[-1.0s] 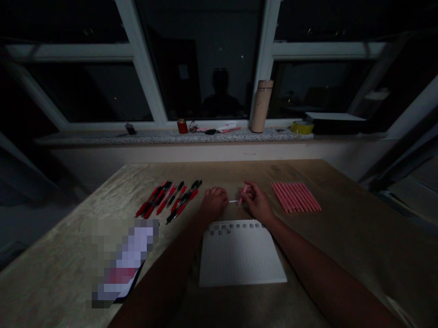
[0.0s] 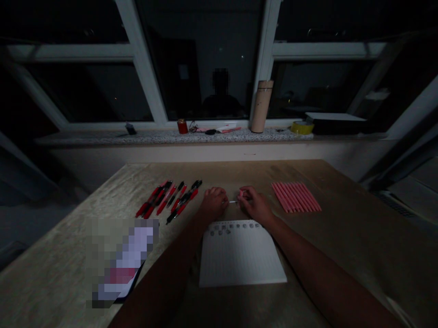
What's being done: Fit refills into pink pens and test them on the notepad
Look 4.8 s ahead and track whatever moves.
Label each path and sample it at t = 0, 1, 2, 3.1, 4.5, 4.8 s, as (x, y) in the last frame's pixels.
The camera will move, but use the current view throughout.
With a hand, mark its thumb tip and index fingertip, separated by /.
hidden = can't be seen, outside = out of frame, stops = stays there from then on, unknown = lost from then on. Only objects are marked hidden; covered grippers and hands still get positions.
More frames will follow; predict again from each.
pink pen front barrel: (242, 195) (243, 196) (242, 194) (242, 192) (237, 204) (236, 205)
white pen refill: (233, 201) (233, 201) (231, 194) (225, 198) (232, 183) (231, 182)
left hand: (227, 202)/(227, 202) (226, 200)/(227, 201) (227, 195)/(227, 196) (225, 188)/(220, 181) (236, 187)/(234, 185) (235, 180)/(234, 184)

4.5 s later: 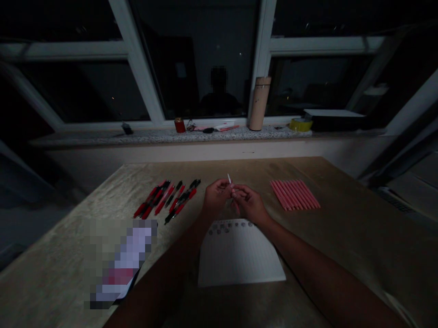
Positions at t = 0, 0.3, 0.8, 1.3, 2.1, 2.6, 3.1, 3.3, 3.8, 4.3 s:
pink pen front barrel: (235, 202) (234, 204) (236, 204) (240, 202) (240, 202) (238, 201) (237, 199) (241, 201) (254, 195) (262, 191)
white pen refill: (230, 181) (229, 181) (230, 183) (236, 181) (237, 181) (233, 184) (231, 185) (237, 181) (251, 176) (263, 173)
left hand: (234, 185)/(232, 184) (233, 179)/(232, 182) (233, 180)/(233, 184) (224, 183)/(223, 184) (227, 192)/(227, 193) (225, 176)/(225, 176) (228, 176)/(226, 177) (226, 178)/(223, 179) (227, 184)/(224, 183) (229, 189)/(228, 187)
right hand: (233, 195)/(232, 189) (232, 195)/(230, 190) (234, 195)/(231, 191) (238, 190)/(238, 188) (239, 190)/(239, 188) (236, 193)/(235, 191) (234, 195)/(234, 192) (239, 190)/(239, 189) (252, 184)/(252, 182) (264, 181)/(264, 180)

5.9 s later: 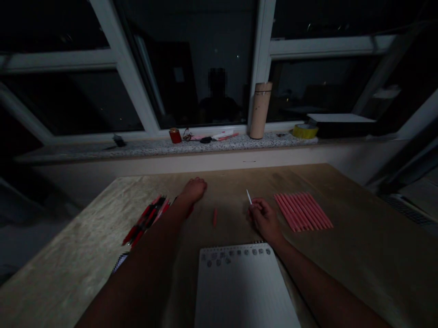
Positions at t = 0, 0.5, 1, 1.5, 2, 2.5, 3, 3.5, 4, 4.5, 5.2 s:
white pen refill: (249, 197) (252, 194) (249, 196) (243, 202) (242, 201) (243, 202) (243, 202) (241, 203) (242, 204) hidden hidden
pink pen rear barrel: (215, 217) hidden hidden hidden hidden hidden hidden (228, 188) (233, 193) (238, 199) (239, 198)
left hand: (204, 188)/(204, 190) (226, 199)/(226, 200) (230, 211)/(231, 212) (237, 192)/(237, 192) (239, 193)/(239, 194) (242, 202)/(241, 203) (224, 209)/(218, 217) (230, 185)/(227, 188) (237, 192)/(233, 193) (241, 198)/(238, 198) (240, 199)/(238, 200)
right hand: (251, 206)/(251, 205) (253, 202)/(253, 202) (251, 204)/(251, 204) (247, 211)/(246, 209) (247, 212)/(246, 210) (247, 211)/(246, 209) (247, 211)/(246, 209) (246, 212)/(245, 210) (246, 212)/(244, 210) (244, 211)/(247, 206) (248, 210)/(246, 206)

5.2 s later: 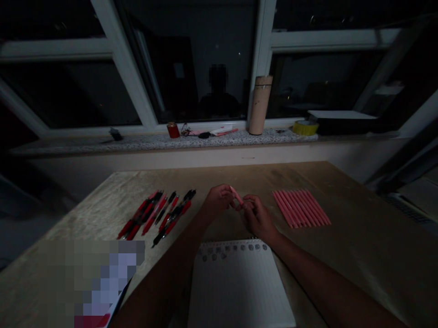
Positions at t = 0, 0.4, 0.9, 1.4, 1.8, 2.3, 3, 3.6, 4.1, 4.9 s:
pink pen front barrel: (246, 207) (241, 200) (236, 198) (237, 198) (238, 197) (238, 196) (240, 204) (240, 203) (240, 200) (232, 203)
pink pen rear barrel: (236, 194) (224, 186) (219, 181) (220, 182) (220, 182) (221, 182) (225, 186) (226, 189) (227, 189) (247, 198)
left hand: (237, 195)/(236, 196) (223, 182)/(220, 183) (220, 178)/(216, 179) (219, 178)/(216, 178) (220, 178)/(217, 177) (221, 177)/(217, 179) (222, 175)/(220, 181) (223, 175)/(225, 180) (223, 175)/(227, 182) (228, 204)/(228, 208)
right hand: (245, 206)/(243, 201) (241, 208)/(243, 201) (244, 206)/(240, 211) (245, 206)/(240, 212) (246, 204)/(241, 211) (246, 204)/(242, 210) (239, 209)/(240, 207) (241, 208)/(239, 209) (246, 206)/(243, 215) (254, 195)/(251, 204)

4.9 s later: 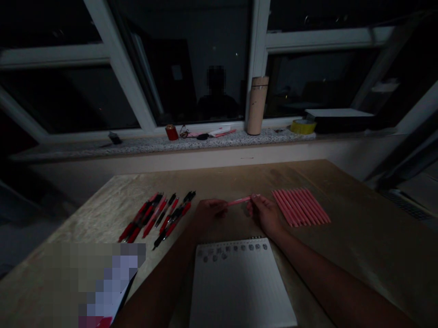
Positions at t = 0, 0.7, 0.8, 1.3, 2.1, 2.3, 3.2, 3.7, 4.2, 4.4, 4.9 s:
pink pen front barrel: (233, 203) (232, 206) (232, 206) (230, 205) (231, 205) (231, 206) (232, 206) (241, 211) (235, 247) (243, 245) (244, 248)
pink pen rear barrel: (247, 199) (253, 199) (252, 200) (251, 201) (252, 201) (252, 201) (253, 200) (268, 204) (259, 230) (263, 230) (263, 240)
left hand: (228, 205)/(228, 209) (231, 212)/(229, 207) (231, 211)/(229, 206) (229, 209)/(227, 204) (230, 210)/(228, 206) (230, 210)/(229, 206) (230, 210)/(228, 207) (234, 219)/(233, 214) (237, 223)/(237, 220) (237, 222)/(237, 219) (242, 238)/(240, 229)
right hand: (254, 195)/(251, 205) (262, 191)/(253, 199) (263, 192)/(253, 199) (261, 192)/(254, 199) (262, 192)/(255, 200) (262, 192)/(255, 200) (264, 191)/(255, 200) (248, 204)/(250, 208) (233, 240)/(241, 242) (233, 244)/(247, 247) (236, 246)/(248, 251)

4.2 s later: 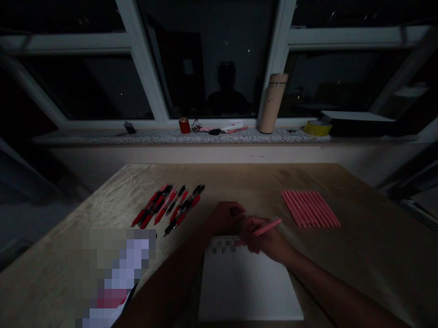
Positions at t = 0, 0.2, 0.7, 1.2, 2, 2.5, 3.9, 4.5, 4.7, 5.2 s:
pink pen front barrel: (244, 240) (251, 239) (252, 242) (251, 244) (253, 242) (251, 243) (252, 241) (256, 236) (260, 224) (253, 213)
pink pen rear barrel: (269, 226) (273, 226) (271, 236) (269, 236) (270, 234) (268, 235) (270, 232) (276, 227) (283, 218) (277, 211)
left hand: (245, 218)/(244, 215) (245, 217)/(244, 214) (249, 232)/(247, 224) (250, 234)/(247, 227) (250, 233)/(245, 227) (247, 233)/(243, 227) (249, 234)/(243, 228) (249, 231)/(245, 227) (247, 221)/(245, 223) (246, 215)/(245, 214)
right hand: (242, 233)/(250, 236) (242, 237)/(255, 241) (244, 240)/(256, 245) (244, 240)/(256, 246) (246, 240)/(255, 245) (245, 239)/(254, 245) (246, 239)/(255, 245) (245, 230)/(257, 238) (249, 219)/(260, 226) (256, 208)/(255, 212)

